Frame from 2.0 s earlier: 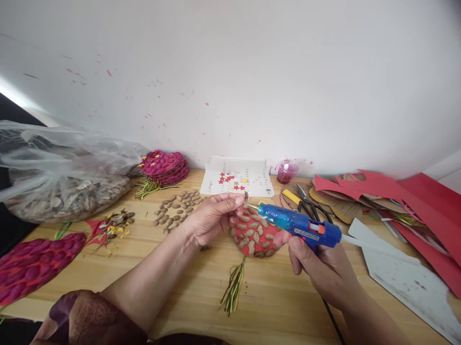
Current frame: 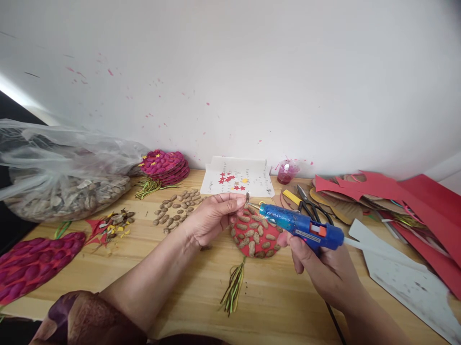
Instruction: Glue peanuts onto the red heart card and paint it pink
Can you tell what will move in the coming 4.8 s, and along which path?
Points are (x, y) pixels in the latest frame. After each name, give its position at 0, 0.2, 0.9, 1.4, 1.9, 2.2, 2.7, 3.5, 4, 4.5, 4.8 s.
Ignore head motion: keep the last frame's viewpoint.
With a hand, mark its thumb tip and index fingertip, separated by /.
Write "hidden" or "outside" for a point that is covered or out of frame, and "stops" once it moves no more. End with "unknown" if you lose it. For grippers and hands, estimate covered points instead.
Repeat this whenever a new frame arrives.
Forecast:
blue hot glue gun: (305, 226) (305, 226) (304, 229) (302, 229) (316, 202) (306, 201) (301, 201) stops
peanut shell half: (247, 197) (247, 197) (248, 197) (247, 197) (257, 211) hidden hidden hidden hidden hidden hidden
left hand: (248, 201)/(244, 203) (248, 200)/(244, 205) (248, 201)/(244, 204) (247, 201)/(243, 203) (257, 215)/(252, 212) (263, 227)/(267, 229) (269, 225)/(269, 228) (271, 227)/(268, 229) (270, 225)/(269, 230) (268, 223)/(273, 228) (265, 220)/(271, 224)
right hand: (291, 235)/(288, 248) (291, 234)/(288, 248) (288, 239)/(285, 246) (288, 239)/(288, 249) (308, 204)/(295, 216) (299, 200)/(288, 210) (291, 200)/(285, 207) (291, 201)/(287, 208) stops

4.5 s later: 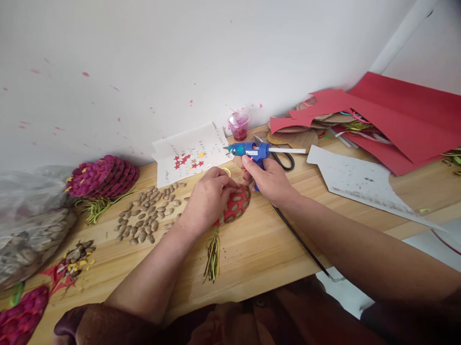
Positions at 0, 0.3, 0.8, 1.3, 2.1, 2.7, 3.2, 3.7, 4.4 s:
left hand: (230, 187)/(237, 189) (226, 186)/(234, 186) (234, 188)/(239, 191) (235, 187)/(239, 191) (234, 188)/(241, 191) (266, 332)/(316, 321) (291, 264)/(302, 261) (230, 203)/(243, 191) (226, 203)/(243, 191)

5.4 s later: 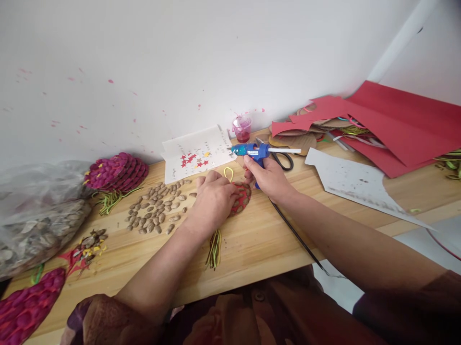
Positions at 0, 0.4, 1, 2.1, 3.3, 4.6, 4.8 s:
blue hot glue gun: (252, 151) (256, 146) (251, 157) (249, 161) (249, 161) (247, 168) (247, 170)
left hand: (238, 192)/(238, 197) (236, 190)/(237, 191) (194, 168)/(197, 173) (196, 171)/(200, 175) (195, 171)/(200, 176) (190, 168)/(194, 174) (190, 168)/(194, 173)
right hand: (243, 156)/(244, 166) (245, 149)/(245, 163) (241, 165)/(240, 182) (240, 172)/(241, 187) (238, 170)/(245, 191) (237, 182)/(243, 192) (238, 183)/(249, 195)

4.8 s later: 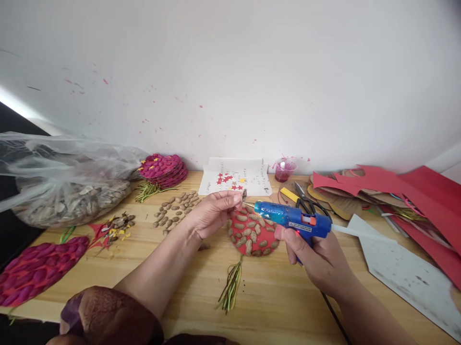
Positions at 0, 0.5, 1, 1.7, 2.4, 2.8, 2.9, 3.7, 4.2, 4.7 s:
blue hot glue gun: (296, 219) (294, 219) (296, 219) (297, 219) (298, 201) (298, 200) (297, 201) (292, 202) stops
peanut shell half: (244, 194) (245, 194) (245, 194) (244, 194) (257, 210) hidden hidden hidden hidden hidden
left hand: (244, 197)/(240, 201) (244, 197)/(241, 200) (244, 198)/(240, 199) (243, 198)/(240, 200) (259, 215)/(254, 211) (263, 231)/(270, 235) (264, 232)/(269, 235) (265, 233)/(264, 234) (267, 233)/(264, 235) (258, 225)/(266, 227)
right hand: (285, 229)/(290, 245) (283, 229)/(290, 246) (283, 228)/(288, 244) (284, 228)/(286, 243) (291, 203)/(285, 219) (289, 204)/(286, 218) (288, 205)/(285, 218) (285, 206)/(284, 219) stops

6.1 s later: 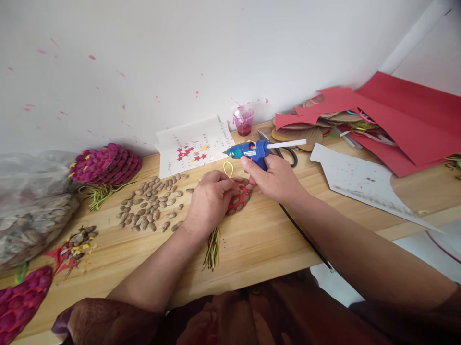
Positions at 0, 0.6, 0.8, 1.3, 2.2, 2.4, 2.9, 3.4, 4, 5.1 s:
left hand: (231, 188)/(239, 191) (226, 191)/(241, 189) (233, 200)/(248, 196) (232, 201)/(246, 196) (228, 199)/(242, 193) (229, 201)/(242, 199) (227, 200)/(240, 200) (223, 199)/(240, 194) (231, 199)/(238, 199) (231, 200)/(236, 203)

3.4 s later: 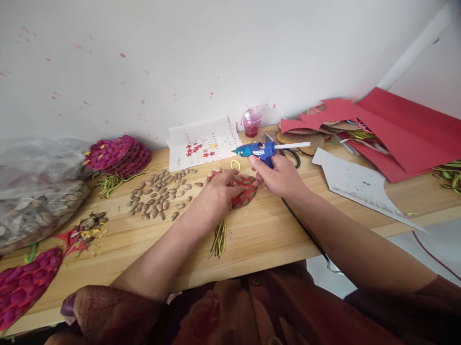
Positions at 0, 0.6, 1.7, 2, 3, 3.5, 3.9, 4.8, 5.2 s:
blue hot glue gun: (257, 150) (257, 150) (257, 151) (263, 145) (266, 154) stops
peanut shell half: hidden hidden hidden (236, 179) (210, 158) stops
left hand: (230, 193)/(246, 190) (238, 193)/(244, 194) (237, 195)/(242, 197) (238, 181)/(235, 183) (213, 158)/(211, 169) stops
right hand: (249, 156)/(253, 170) (248, 157)/(253, 169) (248, 158)/(253, 170) (254, 148)/(253, 168) (256, 164)/(259, 186) stops

